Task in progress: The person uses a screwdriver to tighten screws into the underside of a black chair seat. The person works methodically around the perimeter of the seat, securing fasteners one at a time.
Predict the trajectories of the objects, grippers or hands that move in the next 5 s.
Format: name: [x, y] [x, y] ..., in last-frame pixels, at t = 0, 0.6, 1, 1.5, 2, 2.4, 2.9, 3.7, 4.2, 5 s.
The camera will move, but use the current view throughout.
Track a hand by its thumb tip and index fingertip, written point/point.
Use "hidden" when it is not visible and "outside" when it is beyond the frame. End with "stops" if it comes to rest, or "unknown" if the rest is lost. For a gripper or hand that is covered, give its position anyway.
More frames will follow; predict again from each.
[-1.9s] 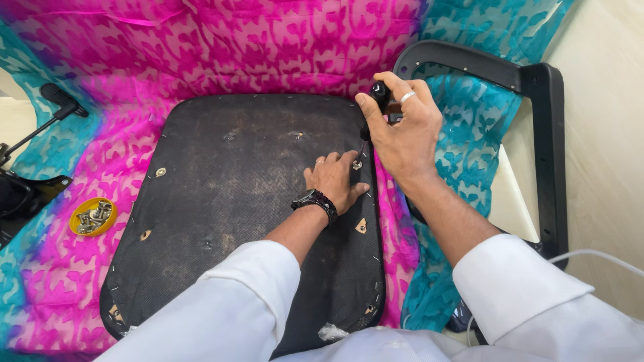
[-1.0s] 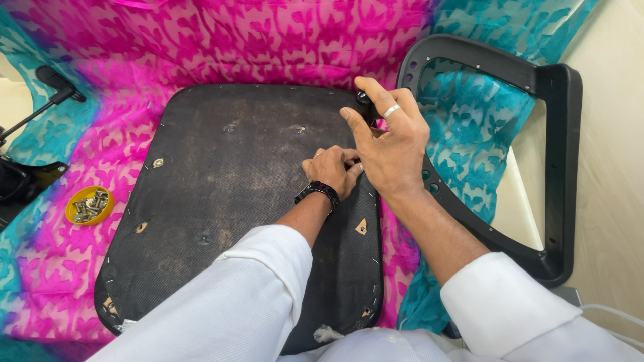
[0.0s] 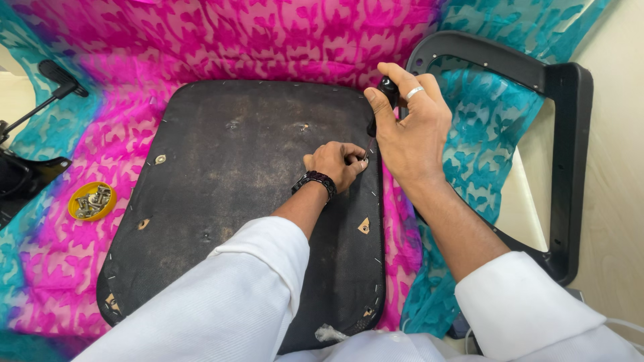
left hand: [364, 165]/[363, 157] [363, 164]/[363, 156] [365, 164]/[362, 156] [365, 166]/[360, 158] [364, 166]/[360, 160] [363, 165]/[361, 158] [369, 163]/[364, 157] [369, 171]/[369, 161] [374, 179]/[369, 157] [374, 178]/[369, 155]
right hand: [368, 92]/[381, 66] [354, 95]/[370, 69] [372, 87]/[376, 59] [371, 89]/[378, 63] [374, 90]/[387, 62] [373, 94]/[390, 65] [366, 91]/[384, 62] [385, 82]/[394, 51] [382, 84]/[400, 47] [395, 86]/[408, 50]

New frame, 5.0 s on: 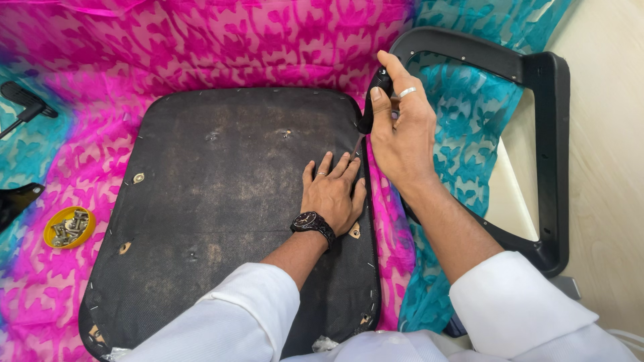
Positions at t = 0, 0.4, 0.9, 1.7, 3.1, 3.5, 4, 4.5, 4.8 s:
left hand: [361, 182]/[355, 158] [362, 182]/[356, 158] [360, 183]/[355, 159] [359, 183]/[355, 160] [361, 185]/[354, 162] [357, 176]/[349, 164] [352, 166]/[346, 160] stops
right hand: [373, 90]/[383, 53] [363, 93]/[374, 55] [352, 92]/[361, 61] [365, 95]/[381, 63] [370, 90]/[381, 53] [382, 85]/[393, 51] [377, 84]/[385, 49] [370, 87]/[376, 56] [364, 90]/[373, 54]

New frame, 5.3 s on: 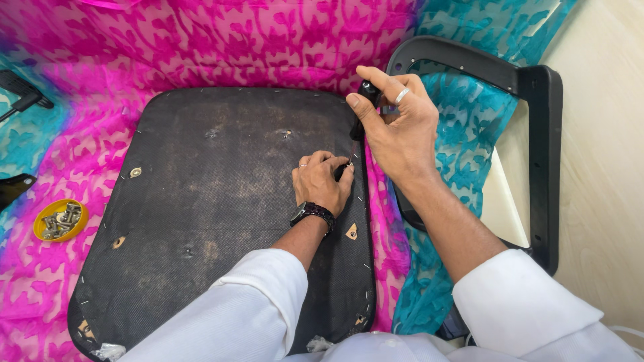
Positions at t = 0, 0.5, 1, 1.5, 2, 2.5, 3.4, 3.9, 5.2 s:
black-handled screwdriver: [363, 109] [365, 110] [369, 107] [369, 111] [369, 112] [371, 109] [378, 111] [388, 118] [387, 119]
right hand: [350, 99]/[360, 69] [348, 102]/[362, 73] [368, 94]/[381, 62] [360, 96]/[373, 72] [363, 95]/[372, 72] [367, 88]/[375, 67] [383, 92]/[389, 65] [399, 99]/[417, 73] [388, 98]/[411, 73]

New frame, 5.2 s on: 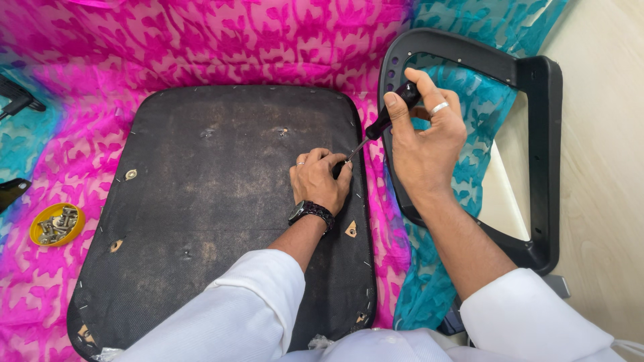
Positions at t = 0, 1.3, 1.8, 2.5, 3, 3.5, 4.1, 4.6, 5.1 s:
right hand: [386, 94]/[408, 67] [385, 93]/[403, 60] [390, 94]/[413, 71] [387, 90]/[405, 72] [389, 89]/[404, 71] [389, 85]/[404, 71] [381, 88]/[403, 78] [383, 89]/[405, 79] [384, 94]/[405, 84]

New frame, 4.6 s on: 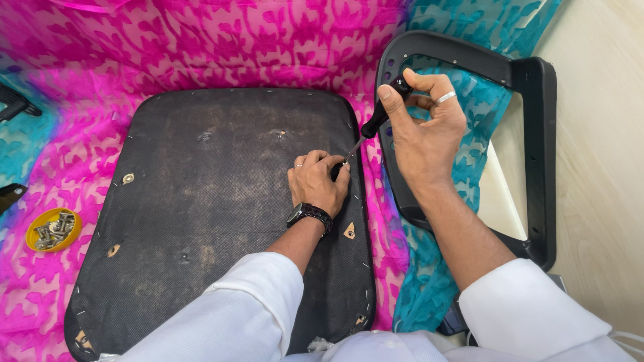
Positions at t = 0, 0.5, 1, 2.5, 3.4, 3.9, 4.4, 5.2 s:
black-handled screwdriver: [380, 113] [379, 119] [368, 120] [361, 113] [357, 112] [363, 112] [368, 112] [357, 111]
small metal screw: [345, 163] [346, 163] [340, 171] [328, 166] stops
left hand: [347, 167]/[342, 163] [349, 169]/[343, 162] [352, 191]/[344, 162] [351, 196]/[347, 163] stops
right hand: [381, 91]/[402, 81] [381, 96]/[402, 86] [370, 94]/[384, 77] [366, 89]/[383, 75] [356, 86]/[374, 72] [365, 82]/[383, 70] [372, 81]/[392, 68] [361, 83]/[374, 62]

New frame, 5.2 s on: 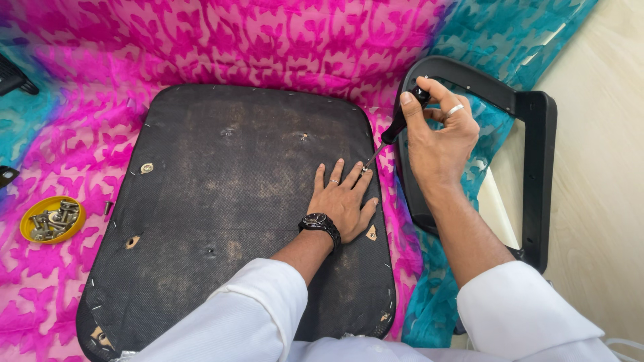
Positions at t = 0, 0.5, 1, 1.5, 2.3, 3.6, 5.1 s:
right hand: [407, 96]/[421, 79] [403, 101]/[422, 83] [412, 100]/[428, 81] [406, 102]/[419, 84] [400, 103]/[422, 77] [402, 105]/[428, 83] [418, 101]/[437, 79]

